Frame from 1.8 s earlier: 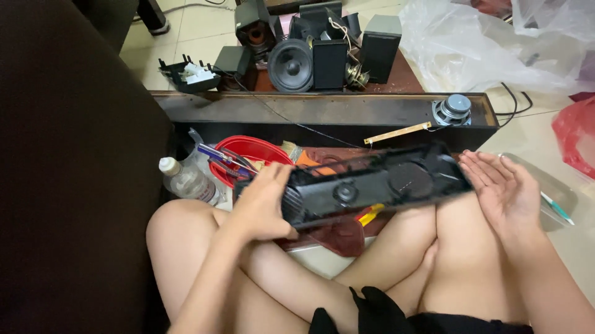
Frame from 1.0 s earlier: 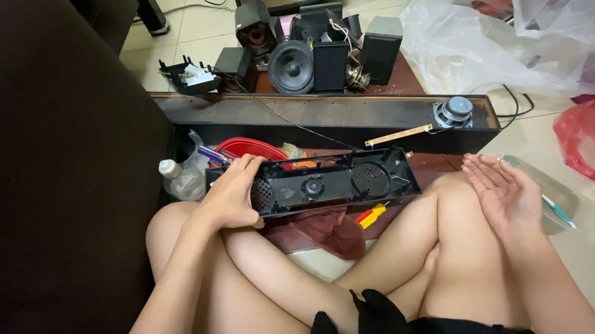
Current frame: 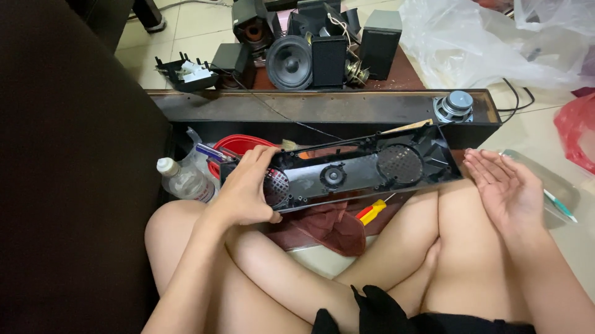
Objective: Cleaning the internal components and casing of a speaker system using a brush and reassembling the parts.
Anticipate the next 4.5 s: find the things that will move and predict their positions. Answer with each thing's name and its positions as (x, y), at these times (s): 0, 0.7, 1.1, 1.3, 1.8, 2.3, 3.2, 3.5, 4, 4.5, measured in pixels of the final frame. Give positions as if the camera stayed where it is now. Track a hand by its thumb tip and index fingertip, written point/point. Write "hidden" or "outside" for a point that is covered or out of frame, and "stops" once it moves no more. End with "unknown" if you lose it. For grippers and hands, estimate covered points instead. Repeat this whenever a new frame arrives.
black plastic speaker grille casing: (335, 175) (349, 177) (367, 168) (381, 161) (368, 177) (365, 179) (399, 172) (389, 166) (385, 166) (381, 169)
left hand: (276, 220)/(280, 149) (287, 223)/(288, 154) (293, 225)/(301, 185) (294, 206)/(309, 200) (297, 192)/(312, 197) (297, 194)/(310, 196) (341, 219)/(338, 198) (333, 212)/(328, 133) (339, 208)/(333, 131) (297, 169)/(267, 162)
right hand: (505, 158)/(488, 155) (507, 158)/(491, 153) (500, 144)/(462, 143) (495, 123)/(484, 144) (456, 128)/(441, 125) (449, 125)/(438, 121) (548, 101)/(478, 112) (537, 130)/(487, 126) (508, 147)/(487, 149) (506, 147)/(484, 147)

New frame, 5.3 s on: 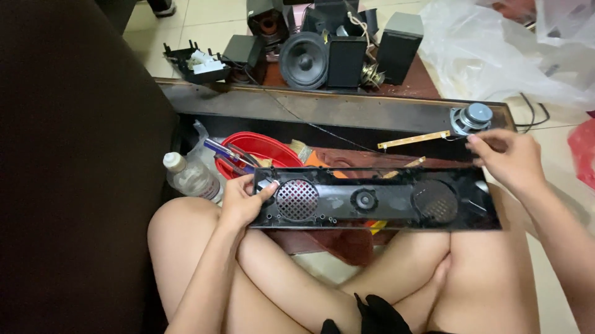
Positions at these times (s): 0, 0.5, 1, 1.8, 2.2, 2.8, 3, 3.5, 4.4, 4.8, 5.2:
black plastic speaker grille casing: (367, 199) (366, 198) (368, 198) (375, 194) (374, 191) (375, 194) (374, 193) (367, 178) (395, 164) stops
green and tan LED circuit strip: (414, 140) (403, 141) (410, 126) (528, 77) (542, 67) (529, 64) (522, 70) (479, 90) (469, 141) (463, 148) (445, 149)
green and tan LED circuit strip: (405, 167) (405, 167) (400, 161) (462, 80) (470, 63) (460, 72) (457, 78) (431, 110) (427, 131) (417, 134) (398, 106)
left hand: (271, 189)/(270, 180) (273, 190)/(271, 181) (275, 189)/(273, 182) (281, 186)/(281, 182) (281, 184)/(280, 180) (282, 186)/(280, 183) (282, 186)/(279, 183) (284, 177)/(280, 177) (319, 129)/(310, 123) (407, 116)/(393, 136) (381, 109)/(381, 117)
right hand: (474, 142)/(473, 142) (414, 147)/(407, 130) (440, 125)/(438, 118) (521, 104)/(518, 104) (528, 101)/(527, 96) (519, 97)/(519, 94) (515, 103)/(513, 98) (484, 121)/(480, 116) (484, 151)/(482, 137) (481, 146)/(475, 140) (468, 145)/(461, 140)

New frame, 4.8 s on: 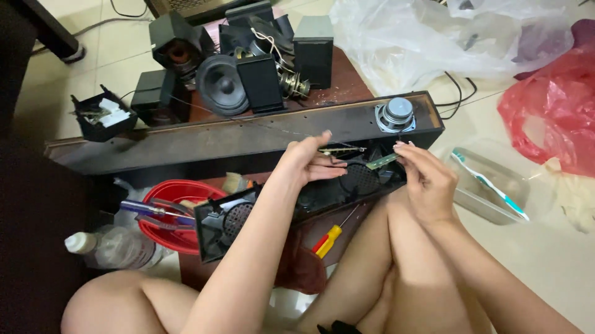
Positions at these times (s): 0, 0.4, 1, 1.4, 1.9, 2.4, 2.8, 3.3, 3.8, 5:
black plastic speaker grille casing: (311, 197) (311, 197) (311, 197) (311, 197) (311, 197) (311, 197) (311, 197) (297, 219) (309, 194) (315, 200)
green and tan LED circuit strip: (383, 161) (365, 167) (363, 178) (366, 174) (378, 167) (366, 120) (341, 110) (344, 97) (341, 88) (397, 62)
green and tan LED circuit strip: (342, 149) (315, 126) (297, 148) (300, 152) (306, 167) (314, 189) (307, 170) (324, 142) (323, 130) (348, 92)
left hand: (326, 133)/(323, 154) (298, 133)/(303, 138) (297, 165)/(295, 161) (297, 172)/(291, 158) (308, 176)/(316, 169) (322, 175)/(316, 180) (313, 182)/(291, 166) (237, 269)/(246, 255) (219, 231)/(227, 221) (238, 235)/(243, 223)
right hand: (402, 155)/(393, 150) (388, 157)/(380, 154) (386, 161)/(375, 157) (391, 162)/(377, 163) (390, 160)/(381, 157) (367, 123)/(361, 117) (354, 121)/(348, 112) (362, 119)/(356, 105) (362, 105)/(355, 102) (405, 90)/(404, 83)

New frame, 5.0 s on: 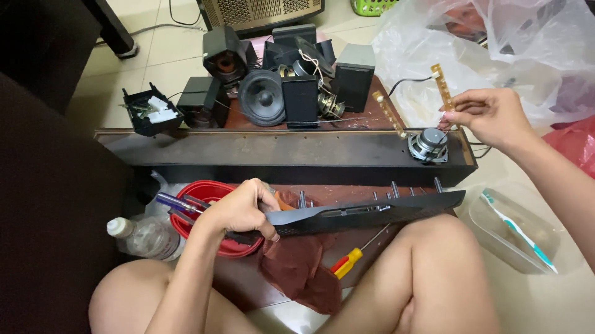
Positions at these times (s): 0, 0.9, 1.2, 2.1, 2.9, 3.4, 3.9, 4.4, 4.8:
black plastic speaker grille casing: (353, 213) (363, 201) (367, 189) (360, 191) (360, 196) stops
green and tan LED circuit strip: (443, 91) (410, 132) (410, 107) (383, 120) (386, 100) (354, 152) (354, 157) (355, 163) (358, 160)
green and tan LED circuit strip: (390, 114) (373, 153) (373, 140) (360, 153) (360, 126) (364, 135) (364, 138) (357, 140) (362, 139)
left hand: (272, 238)/(278, 227) (280, 220)/(288, 210) (284, 205)/(291, 196) (280, 207)/(287, 197) (283, 208)/(291, 199) (287, 213)/(292, 200) stops
right hand: (448, 119)/(448, 112) (433, 153)/(426, 144) (430, 130)/(422, 125) (402, 133)/(390, 133) (401, 123)/(397, 111) (380, 155)/(372, 153) (374, 167)/(374, 161) stops

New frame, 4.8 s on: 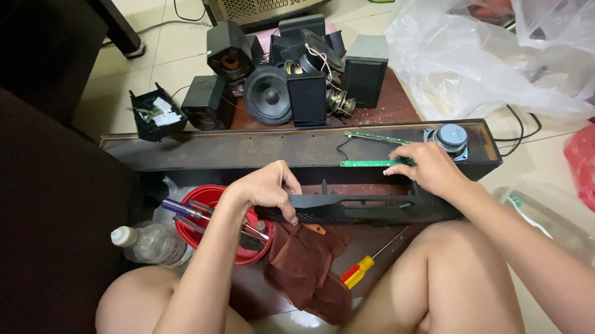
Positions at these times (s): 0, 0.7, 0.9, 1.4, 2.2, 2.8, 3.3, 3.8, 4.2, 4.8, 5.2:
black plastic speaker grille casing: (372, 209) (375, 200) (372, 201) (357, 216) stops
green and tan LED circuit strip: (371, 163) (468, 91) (503, 86) (458, 129) (404, 183) (402, 179) (402, 181) (400, 177) (399, 177) (401, 182) (401, 184)
green and tan LED circuit strip: (377, 138) (407, 107) (425, 90) (398, 133) (383, 156) stops
left hand: (294, 223)/(299, 208) (288, 225)/(298, 212) (281, 235)/(293, 221) (290, 253)/(296, 246) (365, 173)/(366, 187) (365, 172)/(370, 191) (364, 172)/(370, 192) (363, 170)/(367, 191) (363, 172)/(366, 192) (365, 178)/(367, 196) (365, 181)/(366, 198)
right hand: (390, 171)/(392, 162) (475, 120)/(469, 120) (495, 117)/(486, 121) (452, 174)/(450, 165) (451, 133)/(452, 128) (441, 141)/(473, 140) (437, 144)/(467, 140) (438, 144)/(469, 143) (437, 146)/(473, 145) (438, 150)/(469, 147) (437, 147)/(465, 140)

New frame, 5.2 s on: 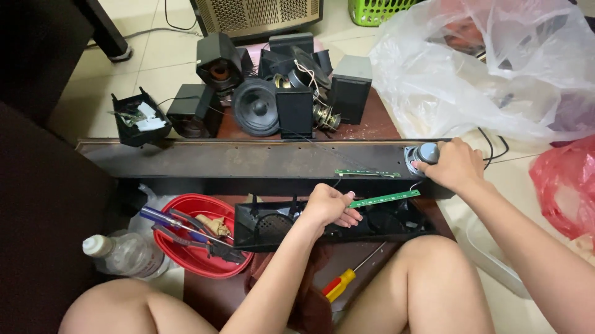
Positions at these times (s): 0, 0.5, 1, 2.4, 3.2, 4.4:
right hand: (417, 165)/(442, 160) (416, 164)/(433, 146) (415, 163)/(432, 146) (414, 163)/(431, 152) (414, 163)/(433, 151) (443, 157)/(460, 147)

